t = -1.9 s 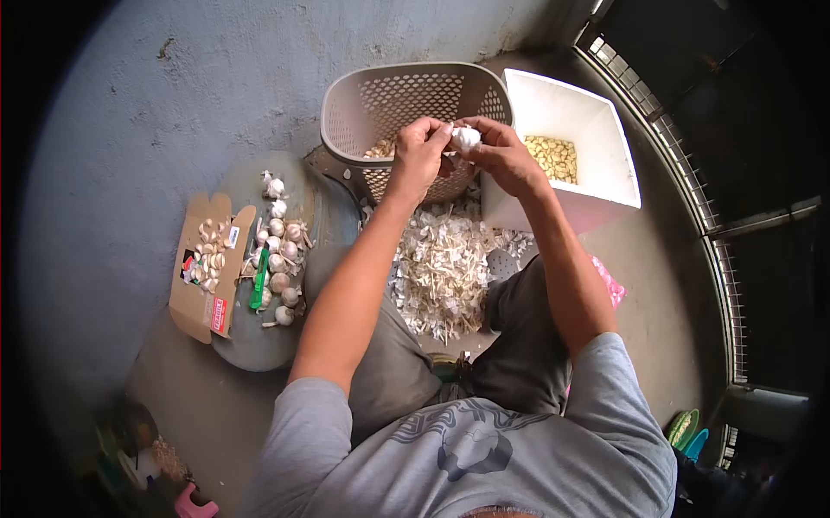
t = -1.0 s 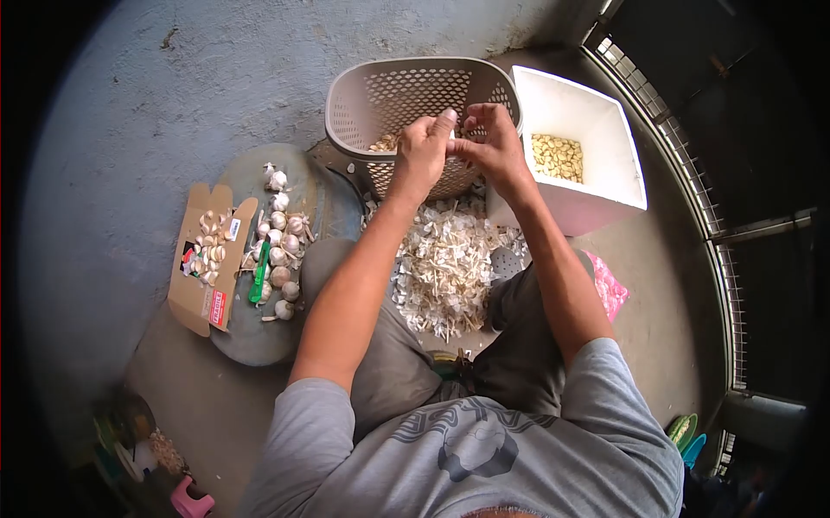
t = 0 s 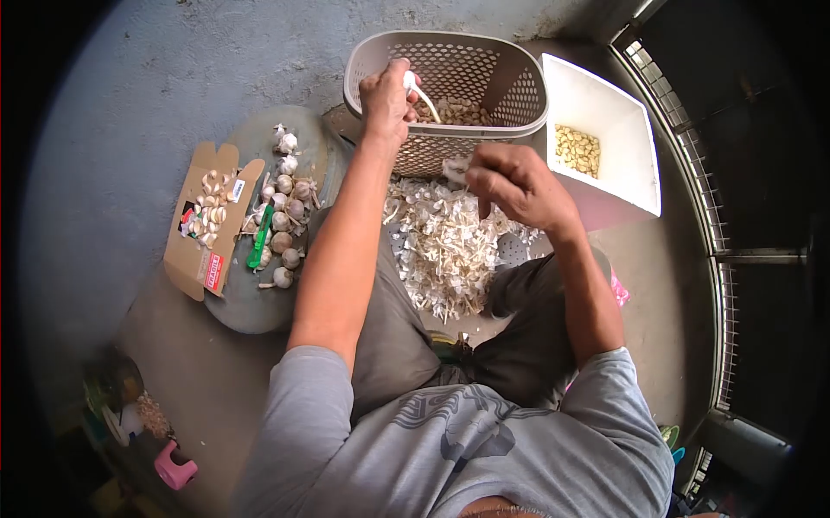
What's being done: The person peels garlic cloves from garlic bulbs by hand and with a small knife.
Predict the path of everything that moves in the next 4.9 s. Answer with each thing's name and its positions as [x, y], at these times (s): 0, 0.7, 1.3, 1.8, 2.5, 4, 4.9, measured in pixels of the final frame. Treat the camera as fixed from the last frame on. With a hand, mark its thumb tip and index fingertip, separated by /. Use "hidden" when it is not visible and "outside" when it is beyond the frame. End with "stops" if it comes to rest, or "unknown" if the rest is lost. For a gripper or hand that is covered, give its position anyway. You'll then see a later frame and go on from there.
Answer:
white garlic bulb: [409, 82] [456, 111] [473, 116] [449, 110] [463, 125] [475, 117] [467, 119]
left hand: [406, 58]/[416, 76] [455, 86]/[460, 104] [472, 92]/[477, 106] [441, 91]/[443, 102] [468, 97]/[454, 109] [469, 95]/[476, 115] [459, 92]/[473, 110]
right hand: [470, 176]/[478, 187] [457, 135]/[458, 143] [473, 124]/[475, 140] [443, 146]/[449, 158] [461, 126]/[458, 119] [475, 115]/[484, 117] [475, 104]/[481, 115]

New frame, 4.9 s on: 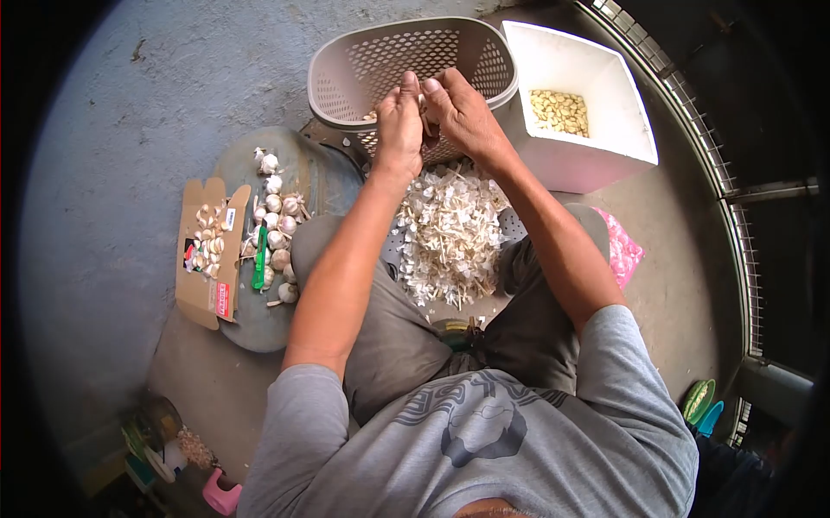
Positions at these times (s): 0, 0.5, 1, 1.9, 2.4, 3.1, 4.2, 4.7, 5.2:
white garlic bulb: [423, 102] [408, 113] [421, 103] [432, 103] [437, 103] [433, 94] [431, 88] [421, 107] [421, 105]
left hand: [408, 78]/[427, 92] [408, 88]/[412, 95] [407, 67]/[423, 91] [421, 78]/[429, 82] [425, 86]/[434, 96] [417, 85]/[436, 95] [427, 76]/[444, 76] [420, 99]/[430, 89] [418, 96]/[434, 97]
right hand: [425, 85]/[437, 95] [416, 93]/[423, 99] [429, 107]/[439, 109] [420, 112]/[428, 98] [427, 106]/[439, 95] [440, 82]/[442, 82] [436, 73]/[440, 66] [418, 99]/[444, 93] [435, 102]/[436, 95]

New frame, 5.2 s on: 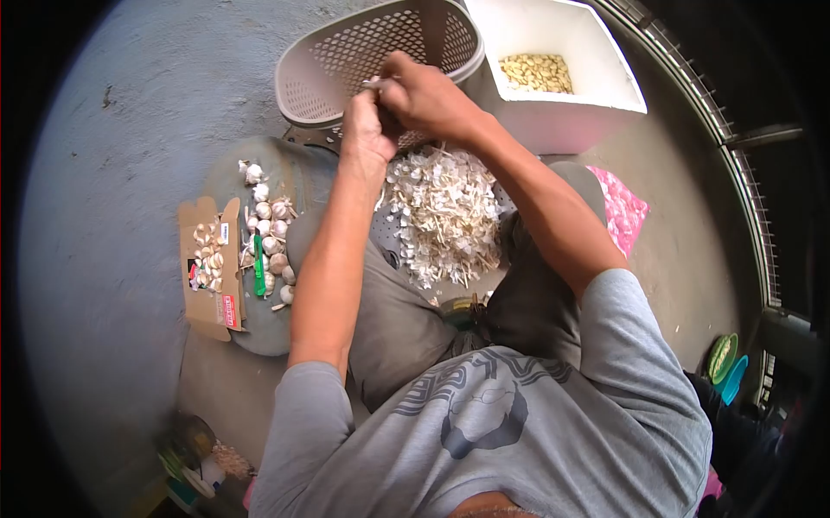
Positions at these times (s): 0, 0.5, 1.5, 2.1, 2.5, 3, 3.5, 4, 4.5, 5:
white garlic bulb: [377, 89] [393, 79] [387, 81] [387, 84] [380, 80] [393, 90] [379, 87] [374, 93] [356, 86] [365, 87]
left hand: [375, 81]/[391, 78] [382, 65]/[402, 83] [376, 65]/[393, 81] [381, 68]/[392, 83] [371, 65]/[383, 78] [398, 77]/[400, 96] [371, 68]/[380, 77] [368, 68]/[382, 84] [344, 54]/[356, 63] [352, 66]/[373, 63]
right hand: [387, 84]/[389, 76] [393, 65]/[398, 69] [403, 79]/[409, 87] [385, 89]/[389, 84] [400, 65]/[401, 66] [407, 96]/[402, 88] [409, 70]/[411, 72] [376, 84]/[381, 79] [355, 90]/[359, 83] [367, 89]/[368, 77]

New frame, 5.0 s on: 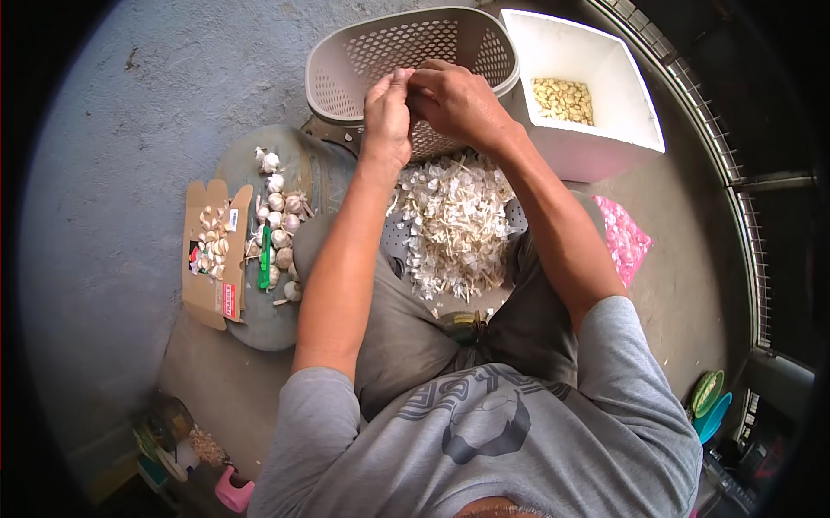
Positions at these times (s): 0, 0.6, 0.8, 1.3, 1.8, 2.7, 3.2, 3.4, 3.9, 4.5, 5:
white garlic bulb: [409, 93] [454, 84] [445, 84] [438, 91] [422, 86] [400, 92] [392, 111] [426, 89] [430, 91] [415, 93] [413, 84]
left hand: [398, 69]/[419, 71] [406, 77]/[413, 77] [430, 79]/[431, 78] [430, 78]/[437, 82] [406, 78]/[411, 84] [396, 91]/[404, 84] [393, 99]/[399, 91] [407, 87]/[414, 88] [425, 92]/[432, 94] [405, 74]/[428, 82] [393, 76]/[409, 78]
right hand: [413, 96]/[414, 84] [439, 46]/[445, 38] [451, 39]/[431, 49] [445, 45]/[428, 57] [421, 61]/[418, 90] [394, 83]/[420, 83] [386, 92]/[407, 91] [428, 61]/[424, 83] [435, 75]/[444, 76] [421, 74]/[438, 80] [424, 66]/[424, 83]

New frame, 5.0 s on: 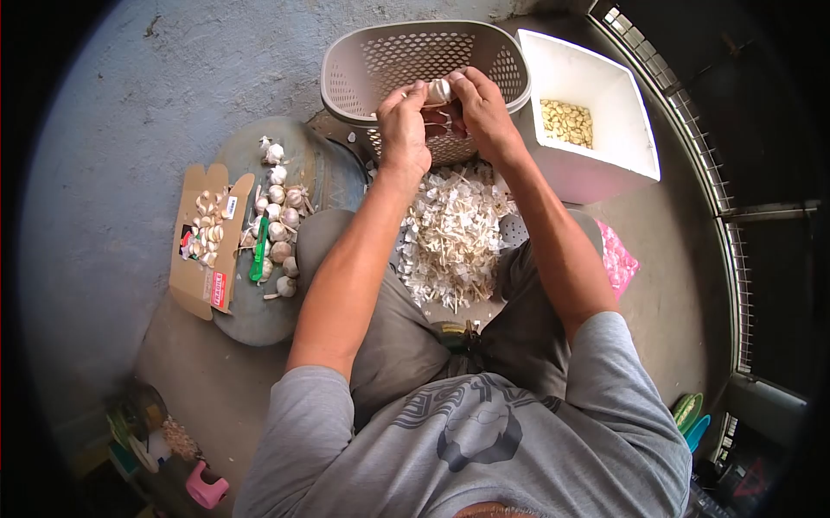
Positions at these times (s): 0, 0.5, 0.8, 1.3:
right hand: [449, 76]/[446, 92] [435, 81]/[443, 89] [436, 84]/[445, 87] [460, 54]/[468, 34]

